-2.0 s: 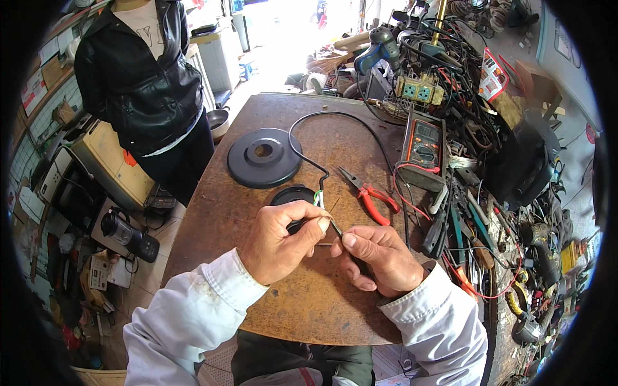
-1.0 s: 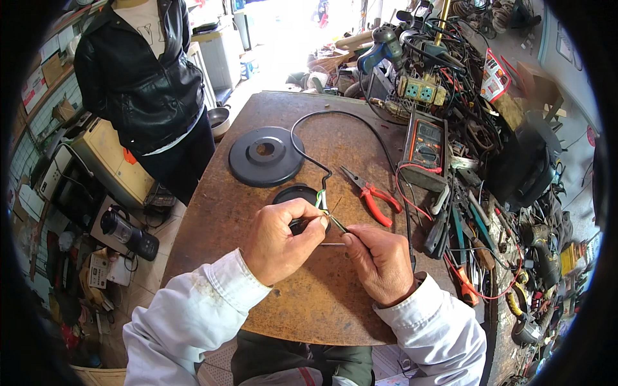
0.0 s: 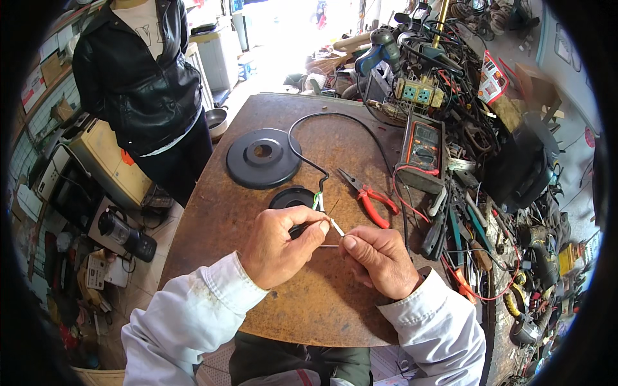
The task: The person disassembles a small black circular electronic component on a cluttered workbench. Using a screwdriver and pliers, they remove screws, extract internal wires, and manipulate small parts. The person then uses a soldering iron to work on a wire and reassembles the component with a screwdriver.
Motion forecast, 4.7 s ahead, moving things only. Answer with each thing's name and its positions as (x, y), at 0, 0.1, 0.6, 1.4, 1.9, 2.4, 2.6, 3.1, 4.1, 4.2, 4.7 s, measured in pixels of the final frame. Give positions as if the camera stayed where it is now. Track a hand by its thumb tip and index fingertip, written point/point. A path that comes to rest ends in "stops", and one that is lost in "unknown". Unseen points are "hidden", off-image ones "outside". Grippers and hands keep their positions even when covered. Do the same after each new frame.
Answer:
metal tweezers: (342, 234) (342, 234) (341, 232) (345, 231) (341, 237) (343, 240) (343, 242) (348, 251) (354, 257) stops
left hand: (323, 225)/(325, 224) (323, 225)/(326, 224) (325, 226)/(326, 224) (317, 215)/(328, 215) (319, 220)/(330, 219) (321, 224)/(331, 222) (320, 225)/(331, 223) (322, 231)/(332, 230) (332, 231)/(338, 232) stops
right hand: (347, 238)/(341, 257) (348, 237)/(343, 258) (346, 238)/(336, 251) (348, 239)/(346, 232) (346, 238)/(333, 254) (346, 239)/(335, 257) (346, 239)/(338, 259) stops

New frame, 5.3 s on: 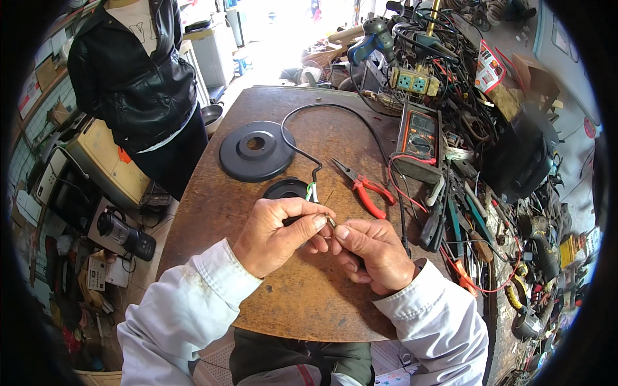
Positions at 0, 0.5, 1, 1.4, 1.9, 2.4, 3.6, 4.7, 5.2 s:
small round black connector: (292, 222) (291, 222) (294, 222) (291, 216) (301, 230) (306, 236) (302, 205) (275, 230) (290, 242)
metal tweezers: (334, 227) (333, 224) (333, 226) (342, 237) (355, 224) (363, 220) (384, 186) hidden hidden
screwdriver with clear and red handle: (321, 238) (321, 238) (321, 238) (321, 238) (321, 238) (321, 238) (321, 238) (351, 234) (352, 235)
left hand: (321, 217)/(330, 219) (321, 216)/(328, 217) (321, 218)/(329, 221) (317, 213)/(324, 213) (332, 232)/(336, 232) (312, 197)/(333, 213) (303, 218)/(315, 178) (295, 236)/(292, 233) (305, 245)/(301, 238)
right hand: (342, 225)/(336, 250) (340, 224)/(333, 247) (342, 225)/(333, 248) (343, 226)/(336, 251) (339, 230)/(342, 223) (351, 221)/(358, 218) (376, 197)/(381, 202) (371, 241)/(370, 234) (368, 241)/(368, 235)

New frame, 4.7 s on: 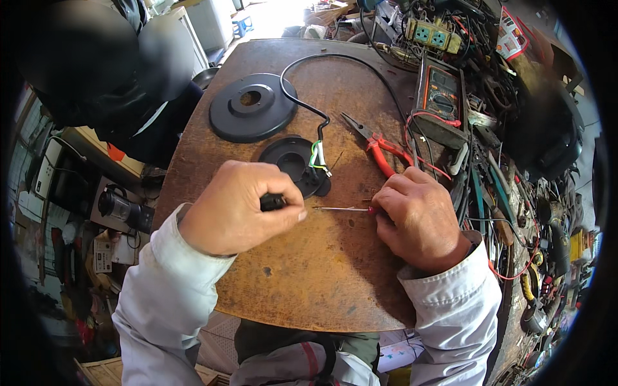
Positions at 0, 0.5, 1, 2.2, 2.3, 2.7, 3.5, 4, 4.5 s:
small round black connector: (272, 202) (292, 215) hidden (289, 194) (295, 196) (294, 196) (296, 195) (305, 196) hidden
screwdriver with clear and red handle: (367, 209) (368, 211) (381, 183) (396, 192) (394, 195) (387, 194) (384, 196) (373, 199) (350, 229)
left hand: (297, 208)/(293, 204) (309, 218)/(305, 209) (309, 211)/(306, 207) (285, 148)/(317, 187) (290, 148)/(321, 186) (291, 148)/(323, 185) (294, 150)/(323, 183) (306, 161)/(326, 186) (304, 171)/(328, 193)
right hand: (386, 214)/(385, 206) (383, 213)/(384, 207) (392, 193)/(396, 184) (399, 183)/(396, 185) (398, 185)/(395, 186) (394, 186)/(391, 186) (392, 188)/(390, 187) (389, 184)/(382, 190) (401, 182)/(387, 181)

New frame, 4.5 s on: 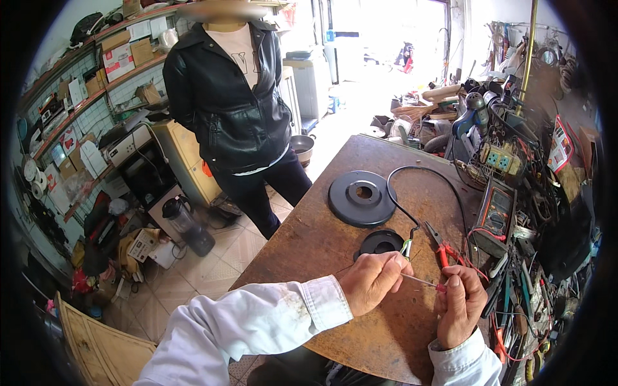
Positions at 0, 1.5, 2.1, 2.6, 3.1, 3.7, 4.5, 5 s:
screwdriver with clear and red handle: (436, 286) (440, 278) (441, 278) (440, 279) (440, 277) (440, 276) (448, 275) (443, 279)
right hand: (456, 273)/(447, 273) (447, 271)/(447, 268) (449, 270)/(448, 268) (445, 272)/(446, 267) (441, 273)/(447, 265) (438, 281)/(443, 275) (449, 280)/(452, 277) (445, 283)/(447, 278)

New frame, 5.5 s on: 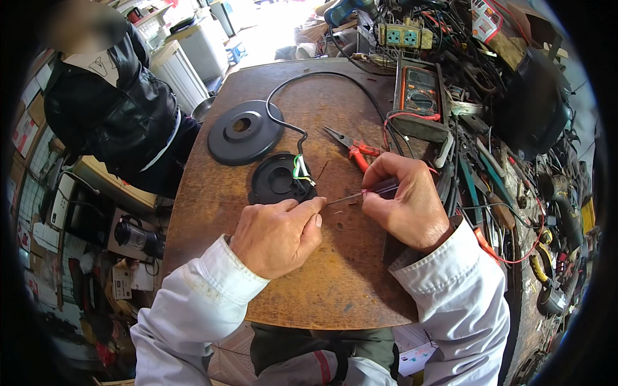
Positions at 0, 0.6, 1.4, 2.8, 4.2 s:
small round black connector: hidden hidden (282, 205) (300, 215) hidden
screwdriver with clear and red handle: (363, 194) (374, 171) (364, 171) (358, 188) (358, 188)
small brass contact strip: hidden hidden hidden (315, 211) (330, 196)
left hand: (309, 219)/(319, 202) (312, 215)/(317, 201) (280, 167)/(302, 193) (296, 175)/(307, 198) (319, 224)/(304, 218)
right hand: (369, 196)/(370, 188) (382, 174)/(382, 169) (370, 175)/(373, 166) (322, 213)/(319, 214) (339, 196)/(340, 204)

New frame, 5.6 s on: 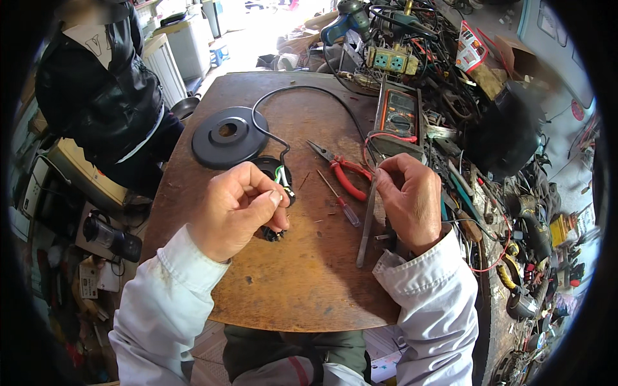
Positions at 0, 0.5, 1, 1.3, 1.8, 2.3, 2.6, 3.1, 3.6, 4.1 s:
metal tweezers: (369, 214) (370, 215) (371, 217) (360, 203) (401, 165) (323, 185) (318, 195) (324, 183) (362, 185) (354, 201)
small brass contact strip: (275, 192) (285, 187) (288, 189) (291, 194) (285, 197) (300, 214) (306, 222) (312, 218) (293, 198) (295, 188)
left hand: (277, 193)/(276, 197) (279, 187)/(280, 191) (280, 190)/(281, 189) (286, 195)/(286, 193) (284, 202)/(285, 194) (301, 223)/(297, 210) (307, 233)/(303, 217) (307, 222)/(308, 205) (294, 204)/(295, 202) (293, 198)/(295, 193)
right hand: (380, 176)/(382, 174) (383, 206)/(371, 198) (381, 201)/(372, 194) (356, 198)/(363, 185) (376, 185)/(368, 190) (328, 222)/(341, 197) (318, 232)/(316, 223) (316, 224)/(314, 216) (354, 187)/(337, 204) (324, 217)/(333, 213)

